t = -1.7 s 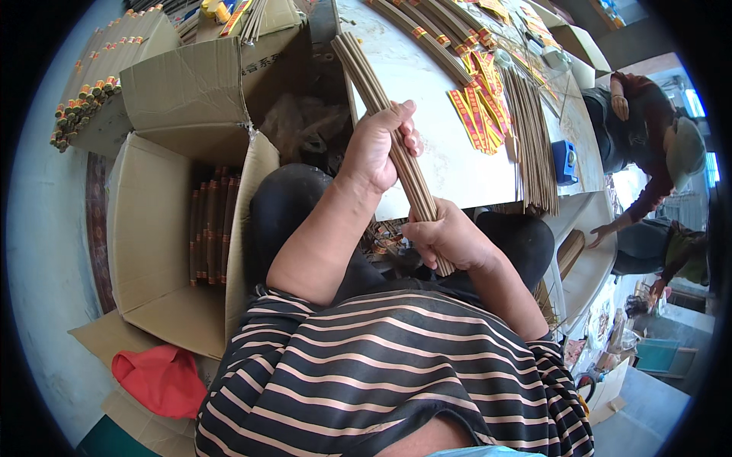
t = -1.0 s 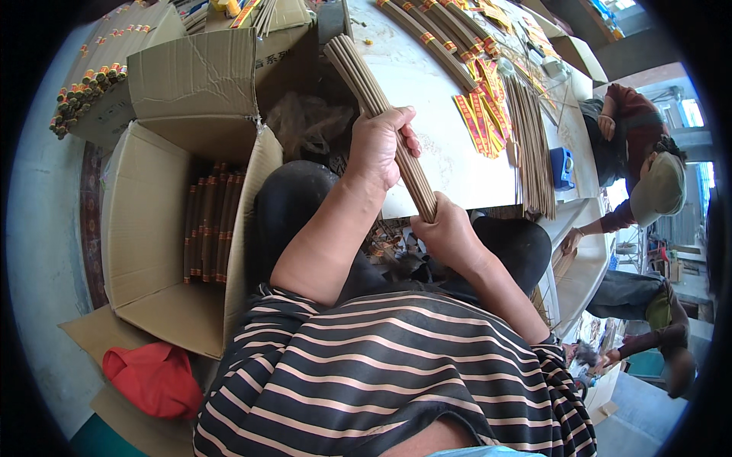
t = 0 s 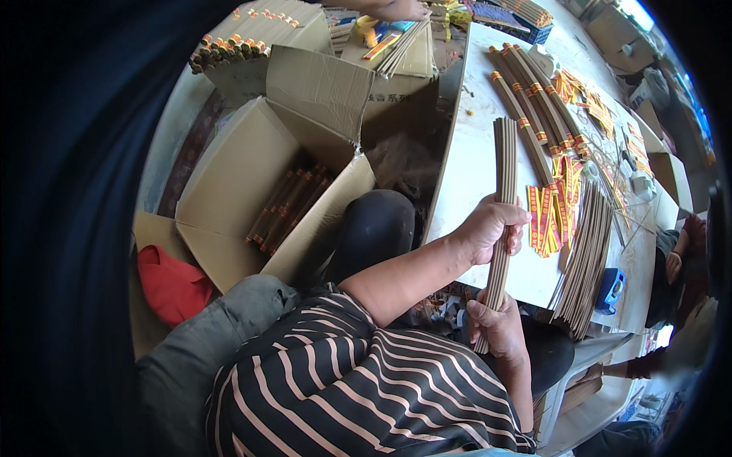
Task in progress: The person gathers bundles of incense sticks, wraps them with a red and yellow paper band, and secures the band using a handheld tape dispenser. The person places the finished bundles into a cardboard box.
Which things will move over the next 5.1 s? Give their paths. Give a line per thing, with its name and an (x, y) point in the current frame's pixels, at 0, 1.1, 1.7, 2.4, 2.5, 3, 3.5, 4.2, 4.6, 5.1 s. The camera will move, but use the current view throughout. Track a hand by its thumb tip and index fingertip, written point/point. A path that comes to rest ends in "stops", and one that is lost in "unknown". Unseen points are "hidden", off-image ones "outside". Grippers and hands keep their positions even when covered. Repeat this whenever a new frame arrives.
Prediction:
bundle of incense sticks: (503, 231) (528, 257) (535, 258) (530, 266) (536, 279) (510, 239) (499, 219) (484, 200) (486, 211) (486, 213)
left hand: (529, 216)/(514, 217) (557, 240)/(550, 236) (565, 234)/(556, 236) (562, 237)/(552, 242) (563, 247)/(553, 254) (540, 223)/(529, 234) (522, 200)/(507, 209) (507, 182)/(492, 194) stops
right hand: (469, 305)/(478, 304) (495, 320)/(499, 317) (501, 322)/(505, 313) (494, 329)/(497, 323) (496, 342)/(500, 338) (481, 309)/(488, 305) (466, 293)/(473, 291) (505, 261)/(508, 261) (562, 296)/(566, 305) (574, 297)/(575, 304)

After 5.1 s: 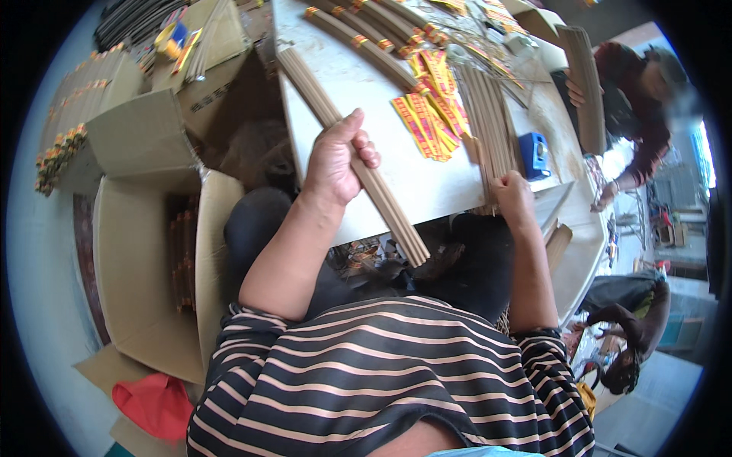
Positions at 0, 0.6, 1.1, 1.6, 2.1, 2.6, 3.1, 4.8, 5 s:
bundle of incense sticks: (355, 157) (351, 159) (346, 158) (342, 154) (343, 156) (372, 114) (434, 117) (318, 132) (324, 129)
single incense stick: (486, 143) (379, 154) (356, 157) hidden hidden hidden hidden hidden hidden
left hand: (357, 108)/(351, 131) (337, 102)/(345, 129) (330, 101)/(343, 129) (343, 107)/(342, 128) (344, 108)/(339, 123) (415, 93)/(396, 98) (463, 136)/(446, 139) (333, 98)/(331, 127) (344, 103)/(338, 127)
right hand: (498, 180)/(503, 184) (413, 219)/(407, 193) (402, 235)/(393, 207) (398, 237)/(393, 210) (355, 226)/(366, 224) (364, 200)/(371, 186) (377, 162)/(379, 140) (365, 202)/(387, 184) (371, 198)/(390, 186)

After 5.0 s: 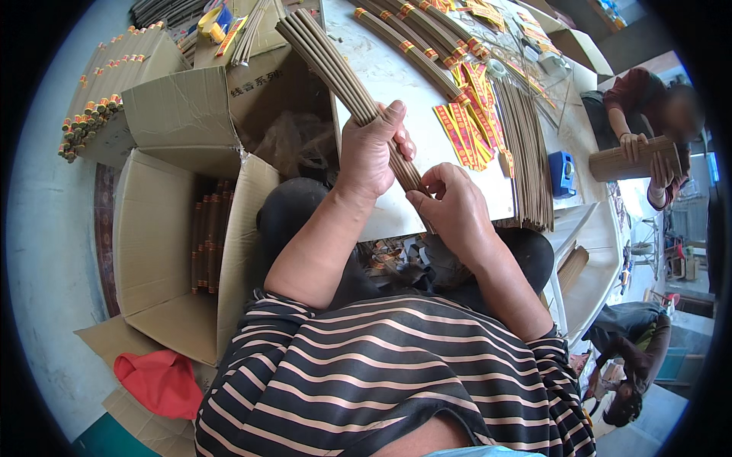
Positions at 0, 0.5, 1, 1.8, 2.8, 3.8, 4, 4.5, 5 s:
bundle of incense sticks: (375, 126) (380, 132) (382, 138) (377, 144) (379, 139) (465, 141) (467, 122) (388, 140) (382, 135)
left hand: (400, 104)/(391, 125) (397, 103)/(396, 123) (390, 98)/(390, 115) (381, 104)/(375, 121) (382, 90)/(376, 110) (524, 127)/(515, 122) (509, 119)/(499, 120) (410, 108)/(400, 130) (406, 113)/(404, 134)
right hand: (412, 198)/(430, 188) (416, 196)/(426, 192) (418, 195)/(428, 189) (500, 184)/(504, 185) (409, 220)/(419, 218) (416, 162)/(421, 162) (412, 164)/(414, 164) (406, 222)/(419, 226) (415, 200)/(432, 185)

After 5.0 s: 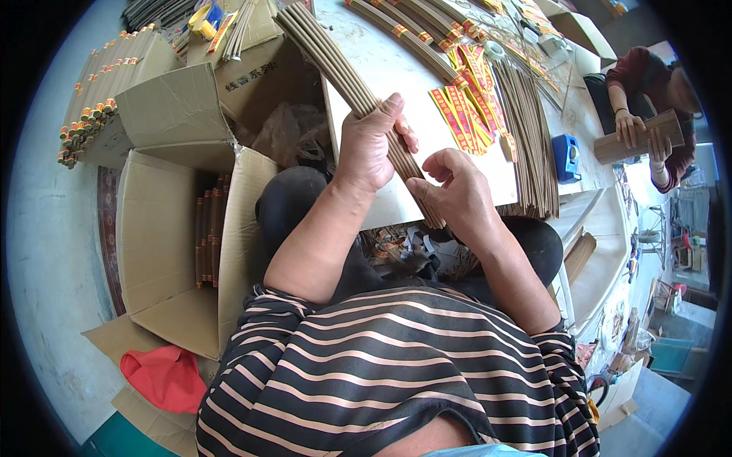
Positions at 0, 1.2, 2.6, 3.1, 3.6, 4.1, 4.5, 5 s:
bundle of incense sticks: (374, 120) (365, 118) (422, 151) (433, 133) (452, 161) (461, 120) (456, 84) (443, 79)
left hand: (397, 96)/(396, 118) (379, 88)/(389, 106) (399, 27)/(394, 60) (453, 26)/(434, 54) (445, 42)/(447, 77) (514, 55)/(483, 79) (517, 102)/(497, 109) (496, 95)/(477, 103)
right hand: (411, 186)/(429, 170) (470, 200)/(478, 201) (428, 246)/(438, 247) (414, 205)/(424, 203) (441, 231)/(446, 228) (419, 192)/(425, 182) (409, 142)/(407, 123) (401, 144)/(401, 136)

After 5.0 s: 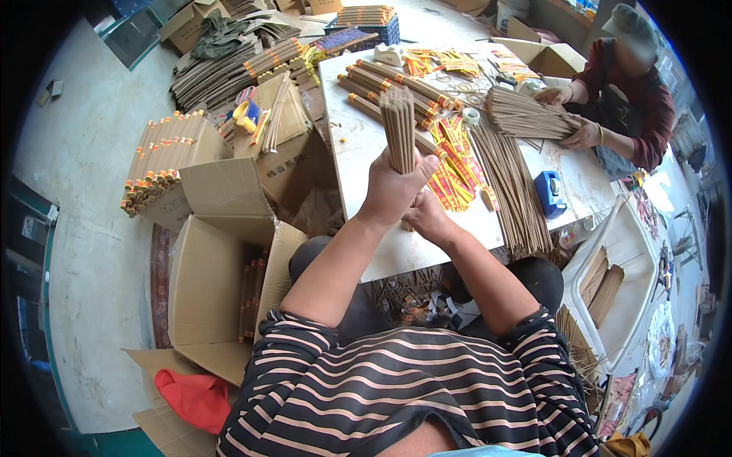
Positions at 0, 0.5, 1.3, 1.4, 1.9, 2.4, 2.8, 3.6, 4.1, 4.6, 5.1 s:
bundle of incense sticks: (403, 158) (384, 157) (384, 170) (385, 167) (387, 165) (351, 164) (455, 254) (467, 258) (474, 228) (476, 222) (453, 178)
left hand: (433, 159)/(419, 169) (412, 143)/(397, 154) (419, 160)/(399, 168) (421, 162)/(400, 170) (418, 168)/(403, 176) (394, 172)/(374, 182) (460, 289)/(440, 291) (470, 287)/(460, 280) (458, 252)/(451, 236) (454, 252)/(448, 229) (459, 219)/(453, 203)
right hand: (388, 211)/(388, 205) (380, 215)/(387, 209) (380, 222)/(383, 216) (380, 221)/(382, 215) (384, 220)/(387, 214) (394, 267)/(403, 259) (472, 219)/(444, 205) (495, 203)/(493, 214) (478, 189)/(483, 208) (477, 186)/(482, 207) (408, 175)/(422, 184)

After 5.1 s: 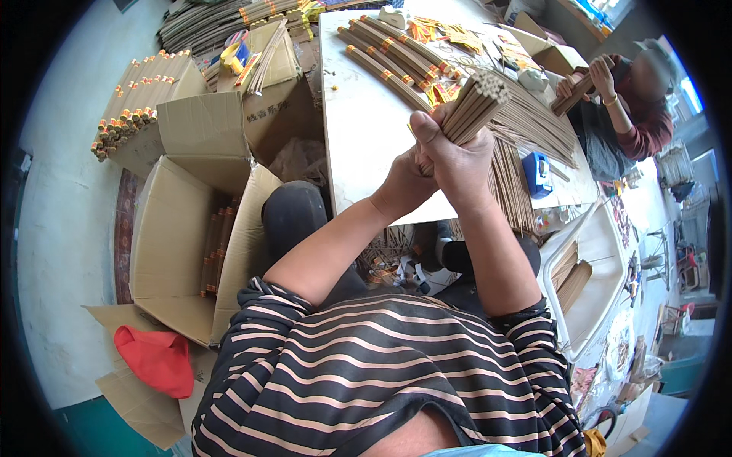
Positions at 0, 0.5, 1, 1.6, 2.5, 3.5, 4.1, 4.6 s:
bundle of incense sticks: (455, 131) (460, 126) (353, 116) (363, 161) (368, 156) (357, 112) (286, 104) (364, 130)
left hand: (451, 176)/(447, 160) (450, 165)/(442, 140) (392, 120)/(383, 125) (356, 93)/(354, 121) (369, 75)/(362, 99) (390, 88)/(367, 102) (306, 71)/(303, 95) (394, 145)/(373, 153)
right hand: (415, 117)/(428, 128) (417, 103)/(428, 116) (375, 194)/(385, 170) (370, 235)/(378, 232) (362, 216)/(378, 216) (363, 204)/(377, 205) (412, 206)/(419, 206) (478, 164)/(486, 164)

